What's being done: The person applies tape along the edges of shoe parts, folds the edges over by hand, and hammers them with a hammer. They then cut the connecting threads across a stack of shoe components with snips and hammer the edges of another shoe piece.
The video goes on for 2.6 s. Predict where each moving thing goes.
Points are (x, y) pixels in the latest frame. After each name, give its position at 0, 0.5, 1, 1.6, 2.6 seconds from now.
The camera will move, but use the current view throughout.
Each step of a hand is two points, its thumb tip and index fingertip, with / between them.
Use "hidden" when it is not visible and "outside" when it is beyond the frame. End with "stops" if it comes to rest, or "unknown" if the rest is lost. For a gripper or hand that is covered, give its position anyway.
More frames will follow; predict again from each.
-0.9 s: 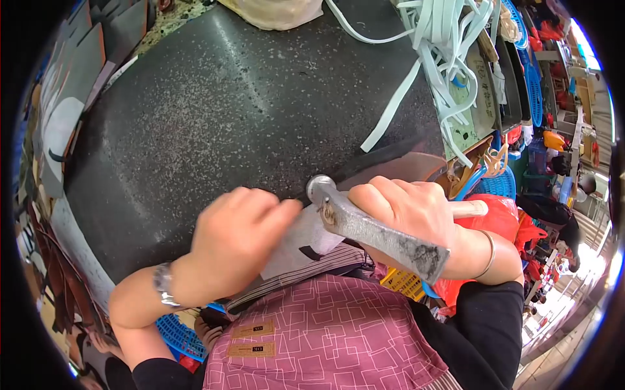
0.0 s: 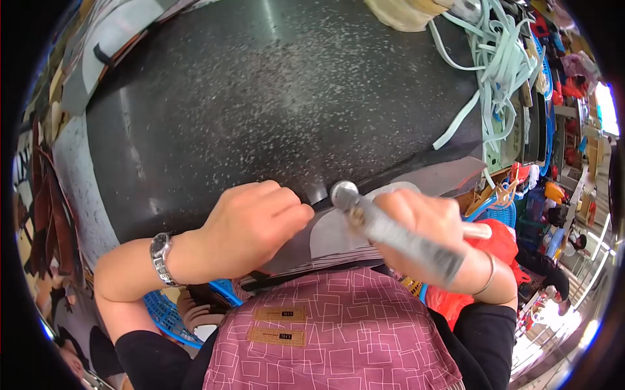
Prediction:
metal hammer with wooden handle: (393, 232) (354, 256) (336, 263) (325, 261) (197, 78)
grey leather shoe piece: (337, 229) (348, 210) (331, 216) (301, 226) (323, 242)
left hand: (297, 234)/(301, 218) (264, 251)/(268, 234) (254, 256)/(250, 237) (246, 258)/(238, 243) (294, 285)/(300, 272)
right hand: (371, 227)/(383, 218) (342, 246)/(340, 231) (320, 261)/(313, 245) (305, 261)/(308, 246) (174, 101)/(174, 96)

